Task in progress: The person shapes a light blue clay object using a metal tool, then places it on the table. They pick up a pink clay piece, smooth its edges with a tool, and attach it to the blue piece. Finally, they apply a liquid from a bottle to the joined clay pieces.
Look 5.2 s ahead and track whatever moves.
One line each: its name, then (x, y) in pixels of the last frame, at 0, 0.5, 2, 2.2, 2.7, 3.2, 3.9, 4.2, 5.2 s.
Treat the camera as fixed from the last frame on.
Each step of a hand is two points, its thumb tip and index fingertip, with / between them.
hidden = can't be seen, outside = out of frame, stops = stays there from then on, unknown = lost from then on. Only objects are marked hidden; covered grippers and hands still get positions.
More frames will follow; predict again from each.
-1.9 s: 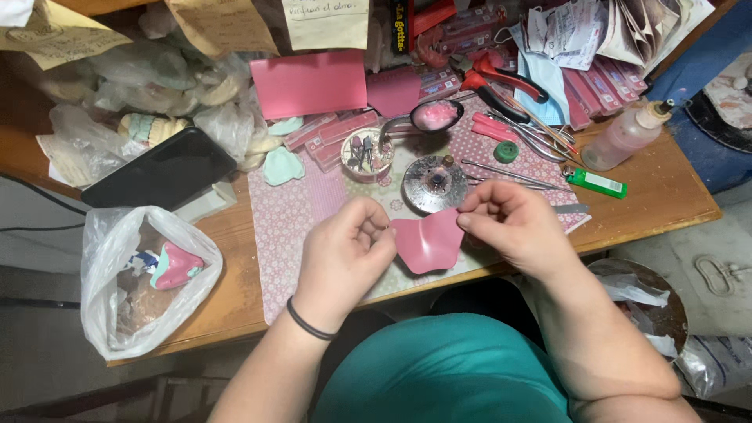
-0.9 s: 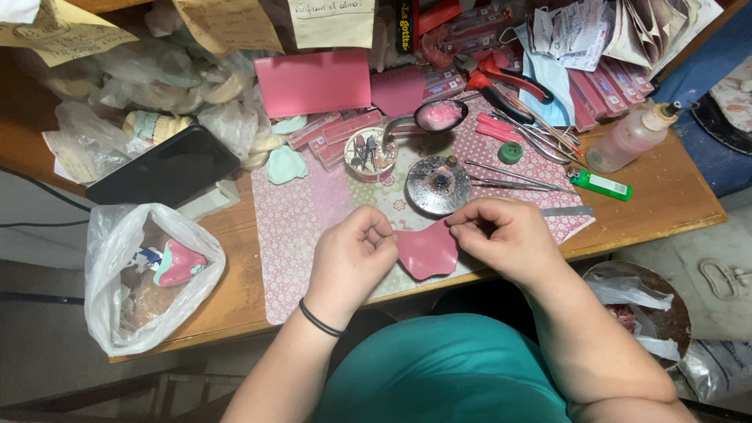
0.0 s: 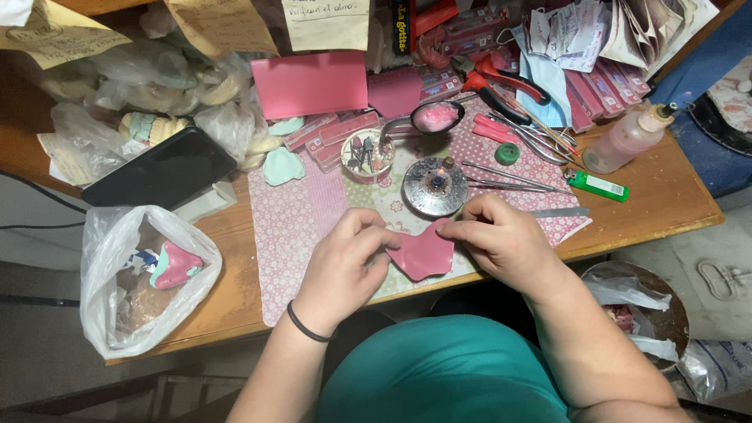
pink wax sheet piece: (422, 253) (422, 250) (373, 244) (366, 241) (369, 241) (371, 241) (355, 252) stops
flat metal wax knife: (555, 213) (555, 213) (555, 213) (555, 213) (525, 213) (515, 205) (438, 251) (360, 267) (346, 266)
left hand: (380, 255)/(398, 242) (384, 252)/(392, 249) (343, 262)/(313, 215) (336, 261)/(311, 215) (386, 280)/(312, 209) (393, 279)/(318, 192) (351, 292)/(344, 191) (345, 269)/(335, 195) (349, 245)/(346, 205)
right hand: (463, 226)/(446, 231) (464, 227)/(445, 232) (406, 297)/(420, 288) (406, 306)/(417, 293) (562, 219)/(540, 209) (547, 218)/(532, 202) (441, 249)/(436, 233) (410, 263)/(404, 258) (404, 263)/(404, 261)

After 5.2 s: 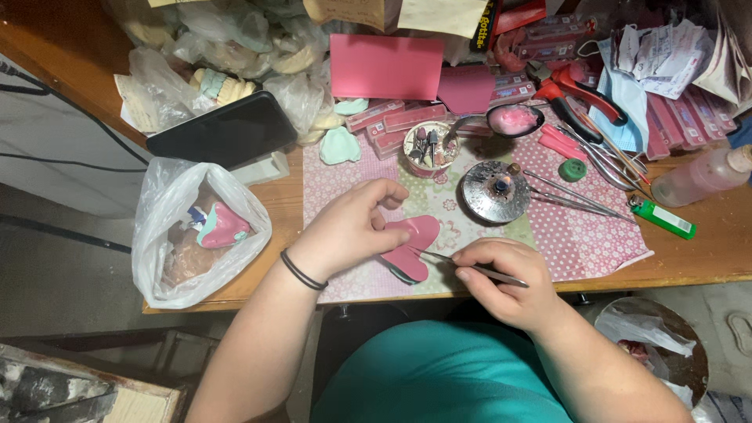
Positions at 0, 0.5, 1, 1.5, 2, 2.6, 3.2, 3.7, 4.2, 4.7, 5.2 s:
flat metal wax knife: (472, 268) (454, 258) (450, 261) (448, 256) (475, 284) (460, 279) (464, 282) (462, 281) (490, 284) (461, 275) (464, 279)
left hand: (402, 240)/(403, 199) (377, 261)/(395, 249) (376, 260)/(397, 251) (387, 276)/(398, 254) (403, 237)/(401, 199) (401, 240)/(408, 213) (403, 242)/(403, 210) stops
right hand: (459, 268)/(459, 265) (425, 275)/(437, 282) (422, 279)/(439, 287) (416, 283)/(435, 285) (459, 286)/(453, 271) (445, 276)/(439, 274) (451, 279)/(442, 277) (448, 281)/(443, 280) (477, 285)/(468, 281) (450, 276)/(440, 269) (454, 281)/(445, 278)

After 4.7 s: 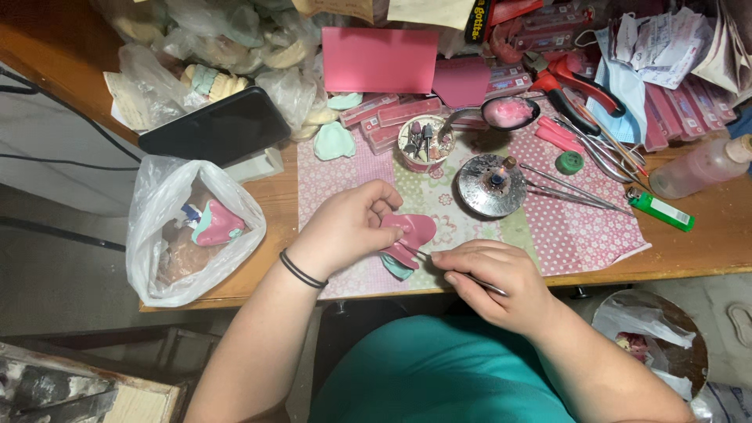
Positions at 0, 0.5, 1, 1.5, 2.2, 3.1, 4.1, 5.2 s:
pink wax sheet piece: (407, 237) (406, 238) (405, 238) (403, 237) (413, 250) (415, 255) (432, 234) (420, 225)
light blue dental model: (397, 267) (397, 267) (397, 267) (395, 269) hidden (431, 238) (438, 271) (433, 256)
flat metal wax knife: (456, 270) (459, 274) (534, 256) (544, 236) stops
left hand: (396, 238)/(398, 209) (394, 237)/(396, 209) (394, 234)/(395, 207) (381, 240)/(389, 213) (396, 251)/(398, 214) (401, 254)/(403, 220) (416, 250)/(426, 242) (414, 244)/(416, 240)
right hand: (446, 271)/(436, 264) (450, 276)/(440, 273) (519, 262)/(506, 258) (560, 244)/(552, 245) (411, 252)/(415, 225) (430, 251)/(415, 226) (445, 230)/(440, 197) (429, 271)/(427, 240)

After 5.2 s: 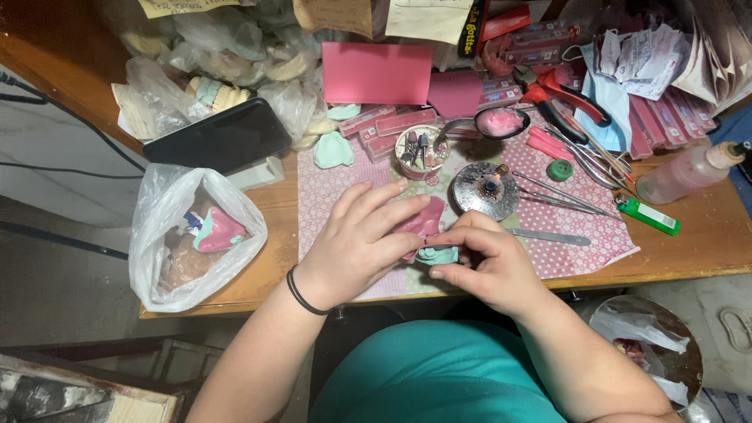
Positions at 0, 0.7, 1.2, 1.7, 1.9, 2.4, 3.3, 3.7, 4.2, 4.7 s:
pink wax sheet piece: (423, 227) (424, 228) (424, 229) (422, 243) (421, 251) (426, 253) (416, 248) (423, 240) (426, 220) (437, 219)
light blue dental model: (437, 255) (435, 257) (438, 258) (444, 262) (435, 255) (423, 233) (432, 266) (442, 267) (421, 256) (424, 254)
translucent pinkish bottle with nozzle: (686, 173) (686, 173) (686, 173) (686, 173) (686, 173) (686, 173) (686, 173) (686, 173) (686, 173) (562, 242)
left hand: (418, 245)/(420, 241) (424, 267)/(418, 244) (425, 266)/(419, 246) (403, 244)/(398, 183) (412, 250)/(419, 196) (418, 252)/(426, 205) (415, 242)/(410, 210) (421, 256)/(419, 203) (423, 221)/(422, 185) (425, 224)/(431, 181)
right hand: (432, 273)/(429, 242) (430, 276)/(438, 250) (433, 275)/(439, 252) (436, 275)/(440, 252) (432, 278)/(436, 256) (428, 272)/(431, 257) (427, 279)/(434, 257) (432, 280)/(442, 255) (680, 179)/outside (520, 260)/(566, 224)

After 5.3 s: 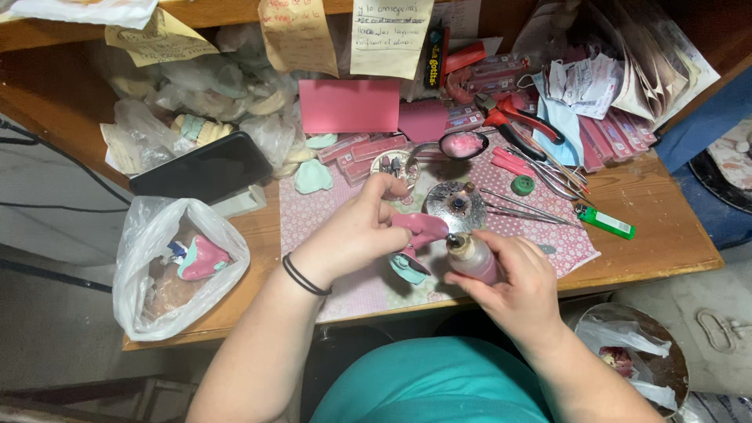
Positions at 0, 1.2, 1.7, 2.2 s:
pink wax sheet piece: (416, 231) (415, 239) (419, 240) (423, 249)
light blue dental model: (409, 269) (405, 272) (410, 273) (415, 283)
translucent pinkish bottle with nozzle: (474, 260) (559, 231) (651, 178) (641, 178)
left hand: (402, 238)/(405, 195) (405, 244)/(404, 203) (421, 247)/(414, 209) (408, 256)/(417, 210)
right hand: (450, 275)/(475, 235) (525, 241)/(563, 206) (622, 187)/(664, 162) (423, 257)/(436, 215)

